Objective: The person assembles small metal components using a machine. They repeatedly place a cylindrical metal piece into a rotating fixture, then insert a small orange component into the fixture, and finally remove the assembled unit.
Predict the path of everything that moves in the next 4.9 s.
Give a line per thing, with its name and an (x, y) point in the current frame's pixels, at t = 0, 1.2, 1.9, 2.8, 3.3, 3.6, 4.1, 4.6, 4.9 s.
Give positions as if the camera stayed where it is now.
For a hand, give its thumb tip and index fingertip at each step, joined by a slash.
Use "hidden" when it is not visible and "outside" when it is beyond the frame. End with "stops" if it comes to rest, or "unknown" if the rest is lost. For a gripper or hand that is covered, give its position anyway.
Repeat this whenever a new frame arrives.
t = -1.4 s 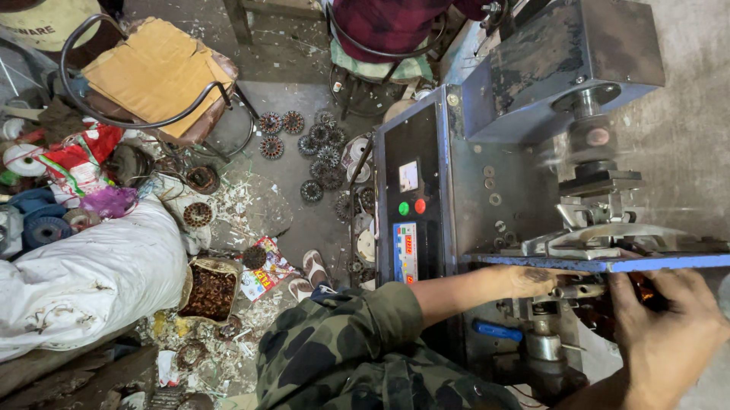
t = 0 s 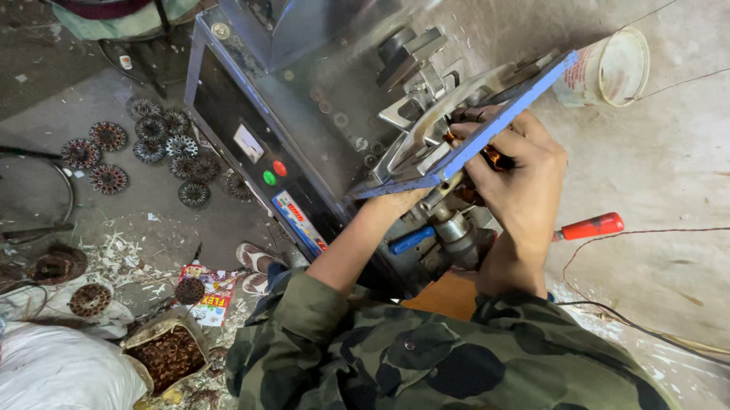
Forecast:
round metal stator with copper windings: (484, 159) (481, 179) (490, 166) (467, 189) (470, 183) (471, 182) stops
left hand: (419, 150)/(435, 138) (422, 147)/(433, 139) (418, 153)/(435, 146) (426, 150)/(435, 143) (425, 162)/(434, 155) (430, 155)/(437, 144) (418, 163)/(430, 146) (419, 176)/(433, 142) (426, 162)/(437, 138)
right hand: (464, 150)/(463, 121) (463, 159)/(462, 136) (473, 157)/(467, 127) (449, 167)/(451, 143) (459, 167)/(461, 141) (459, 166)/(465, 144) stops

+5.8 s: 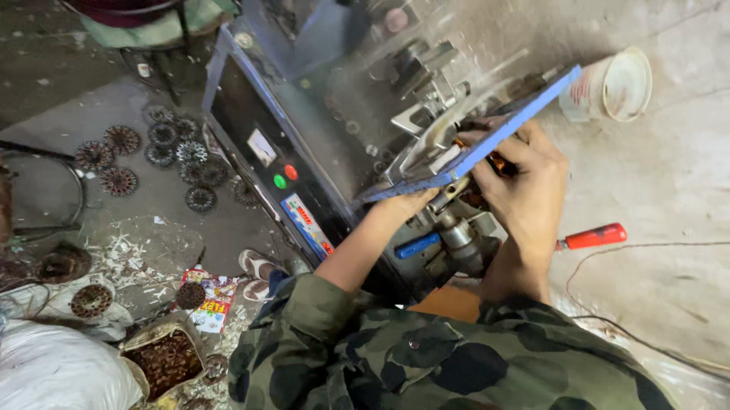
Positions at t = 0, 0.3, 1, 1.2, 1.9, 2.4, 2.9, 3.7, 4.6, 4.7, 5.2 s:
round metal stator with copper windings: (488, 169) (495, 165) (494, 175) (486, 173) (489, 163) (492, 162) (488, 162) (487, 159) (475, 182) (474, 185) (467, 189)
left hand: (428, 159)/(438, 150) (439, 167)/(443, 150) (447, 183)/(448, 156) (445, 184)/(446, 156) (439, 188)/(441, 162) (398, 258)/(414, 228) outside (321, 86)/(341, 114) (464, 203)/(450, 160) (458, 206)/(455, 166) (454, 212)/(461, 168)
right hand: (474, 158)/(471, 129) (475, 157)/(474, 126) (471, 156)/(468, 135) (468, 161)/(465, 132) (471, 156)/(468, 128) (473, 157)/(470, 129) (474, 161)/(473, 134) (469, 155)/(470, 130) (471, 174)/(496, 141) (472, 178)/(505, 150) (467, 179)/(473, 167)

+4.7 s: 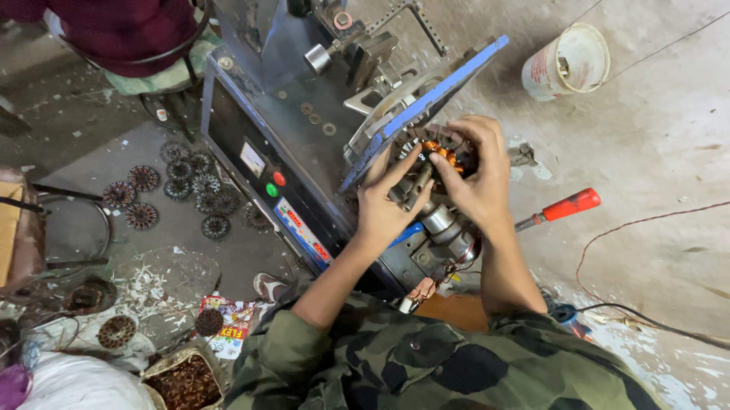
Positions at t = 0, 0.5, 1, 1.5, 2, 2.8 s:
round metal stator with copper windings: (437, 161) (433, 167) (462, 169) (468, 145) (478, 139) (456, 158)
left hand: (428, 185)/(417, 145) (425, 191)/(421, 145) (430, 149)/(463, 137) (411, 158)/(440, 123) (448, 133)/(471, 113) (400, 217)/(408, 197)
right hand: (433, 154)/(455, 121) (433, 158)/(435, 145) (464, 164)/(471, 149) (457, 135)/(458, 121) (455, 129)/(460, 116) (450, 136)/(448, 116)

